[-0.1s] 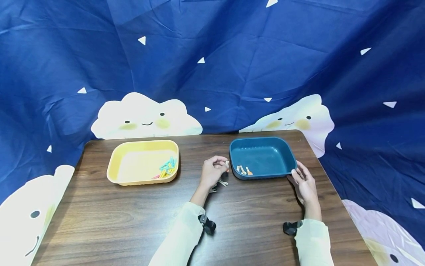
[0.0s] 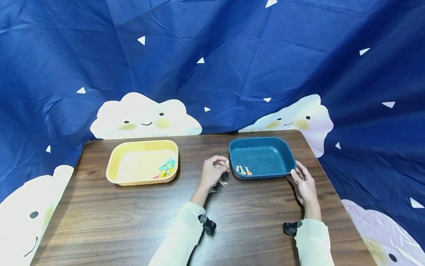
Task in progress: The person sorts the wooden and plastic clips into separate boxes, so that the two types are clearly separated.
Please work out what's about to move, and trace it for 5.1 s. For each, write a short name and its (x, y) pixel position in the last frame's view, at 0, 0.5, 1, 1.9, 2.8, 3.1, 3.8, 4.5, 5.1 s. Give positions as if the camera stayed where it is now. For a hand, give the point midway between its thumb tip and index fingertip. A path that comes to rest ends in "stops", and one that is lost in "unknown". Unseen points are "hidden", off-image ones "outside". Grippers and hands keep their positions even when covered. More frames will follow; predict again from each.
wooden clip with orange decoration: (227, 165) (231, 164) (234, 164) (237, 165) stops
left hand: (233, 163) (236, 162) (239, 162) (242, 164) (243, 164) (241, 164) (230, 165) (229, 174) (229, 180)

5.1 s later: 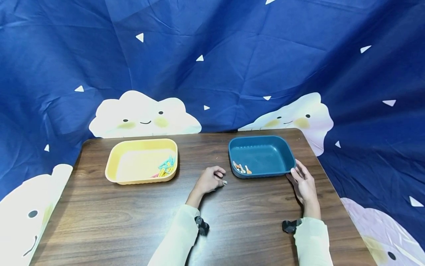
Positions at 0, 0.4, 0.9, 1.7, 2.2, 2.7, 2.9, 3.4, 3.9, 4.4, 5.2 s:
pale wooden clip: (224, 182) (224, 180) (224, 178) (223, 173) (222, 171) (223, 169) (223, 168) (226, 166) (229, 164) (233, 164) (238, 165)
left hand: (229, 178) (228, 179) (229, 178) (228, 174) (228, 172) (229, 171) (229, 170) (231, 167) (233, 165) (237, 164) (243, 166)

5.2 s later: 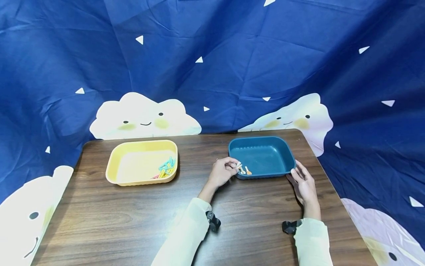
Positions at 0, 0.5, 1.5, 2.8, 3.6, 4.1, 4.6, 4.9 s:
wooden clip with white decoration: (211, 191) (211, 191) (211, 191) (211, 191) (211, 187) (210, 185) (209, 182) (209, 180)
left hand: (243, 166) (243, 167) (232, 163) (220, 171) (220, 186) (218, 184) (217, 182) (217, 181)

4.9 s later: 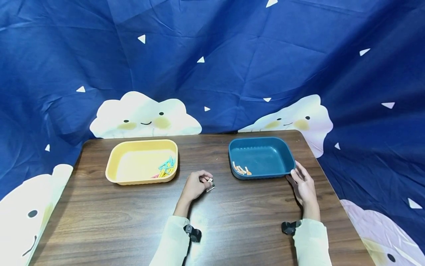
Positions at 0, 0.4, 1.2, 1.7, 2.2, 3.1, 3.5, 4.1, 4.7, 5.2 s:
wooden clip with white decoration: (209, 180) (210, 179) (212, 177) (212, 175) (215, 172) (222, 167) (226, 165) (232, 164) (237, 163) (239, 164)
left hand: (217, 181) (217, 180) (220, 177) (220, 175) (222, 171) (229, 166) (233, 165) (239, 163) (243, 163) (245, 164)

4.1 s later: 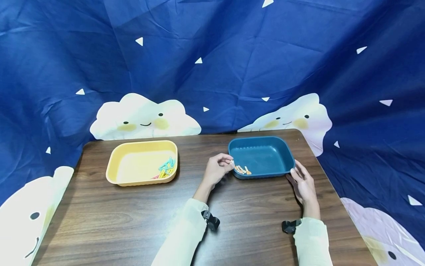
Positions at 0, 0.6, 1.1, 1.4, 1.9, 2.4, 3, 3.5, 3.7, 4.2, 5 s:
wooden clip with white decoration: (232, 163) (237, 162) (239, 164) (240, 166) stops
left hand: (238, 163) (243, 162) (245, 163) (244, 163) (239, 162) (228, 163) (222, 166) (217, 175) (217, 179) (219, 185) (220, 188)

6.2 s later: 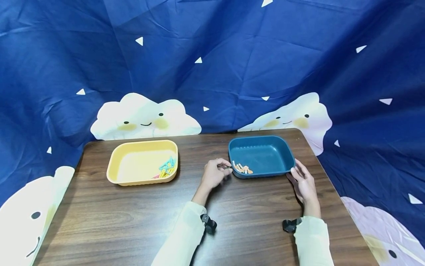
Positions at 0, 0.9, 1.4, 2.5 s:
wooden clip with green decoration: (228, 168) (234, 161) stops
left hand: (236, 168) (245, 160) stops

